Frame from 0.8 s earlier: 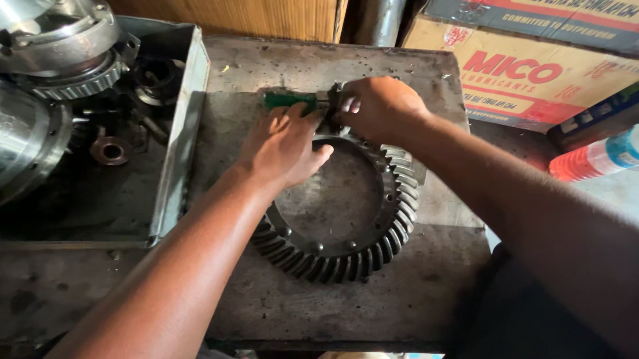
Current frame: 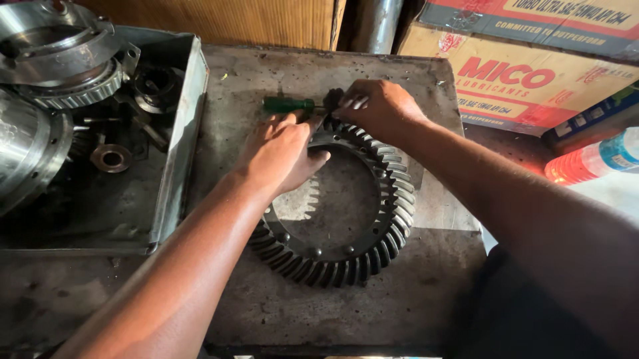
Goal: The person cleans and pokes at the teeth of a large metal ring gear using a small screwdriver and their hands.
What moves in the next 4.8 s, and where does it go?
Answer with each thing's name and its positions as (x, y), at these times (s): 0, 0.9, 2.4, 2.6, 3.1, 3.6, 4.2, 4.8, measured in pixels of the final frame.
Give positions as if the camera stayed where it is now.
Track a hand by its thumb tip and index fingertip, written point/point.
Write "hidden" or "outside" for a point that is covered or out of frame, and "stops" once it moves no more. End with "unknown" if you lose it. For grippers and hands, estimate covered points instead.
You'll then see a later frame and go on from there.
dark greasy rag: (334, 106) (328, 108) (335, 105) (347, 112) (343, 114) (355, 102) (320, 124) (362, 124)
left hand: (326, 156)/(311, 123) (325, 154)/(313, 116) (323, 153)/(316, 111) (322, 153)/(313, 115) (325, 155)/(313, 115) (312, 143)/(317, 118) (311, 139)/(308, 124) (318, 150)/(310, 114)
right hand: (338, 117)/(347, 107) (335, 120)/(338, 113) (343, 114)/(349, 107) (357, 128)/(362, 114) (356, 125)/(359, 116) (362, 87)/(362, 85) (331, 125)/(337, 114) (385, 165)/(387, 160)

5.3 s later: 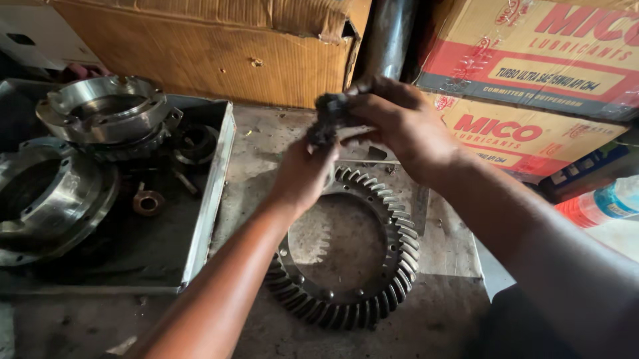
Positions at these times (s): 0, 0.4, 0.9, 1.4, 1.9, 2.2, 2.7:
dark greasy rag: (329, 120) (307, 144) (361, 140) (341, 184) (326, 192) (340, 186) (334, 190)
left hand: (341, 142)/(347, 144) (302, 121)/(314, 124) (339, 132)/(332, 129) (323, 188)/(311, 179) (323, 192)/(306, 183) stops
right hand: (362, 102)/(352, 102) (328, 143)/(327, 122) (369, 134)/(365, 119) (347, 176)/(349, 167) (326, 185)/(318, 167) (347, 181)/(345, 163) (335, 178)/(336, 167)

